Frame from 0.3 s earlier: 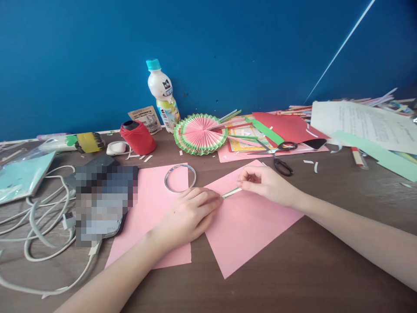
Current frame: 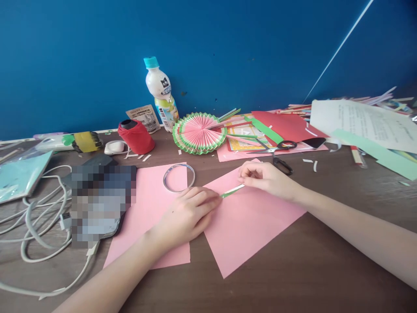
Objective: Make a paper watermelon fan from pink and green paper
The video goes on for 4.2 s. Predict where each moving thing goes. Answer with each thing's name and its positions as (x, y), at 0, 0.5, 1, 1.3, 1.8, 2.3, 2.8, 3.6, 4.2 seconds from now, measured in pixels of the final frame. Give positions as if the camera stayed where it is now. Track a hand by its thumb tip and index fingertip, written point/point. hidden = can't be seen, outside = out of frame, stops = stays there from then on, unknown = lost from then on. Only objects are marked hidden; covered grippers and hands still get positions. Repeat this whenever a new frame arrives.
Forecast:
left hand: (209, 210)/(224, 204) (210, 210)/(225, 204) (210, 210)/(225, 202) (212, 212)/(224, 202) (219, 216)/(228, 193) (215, 213)/(232, 195) stops
right hand: (238, 180)/(249, 184) (238, 181)/(248, 185) (240, 182)/(250, 185) (241, 182)/(250, 184) (240, 182)/(249, 184) (240, 182)/(250, 184) (241, 181)/(250, 183) (240, 180)/(252, 182) (248, 176)/(257, 179)

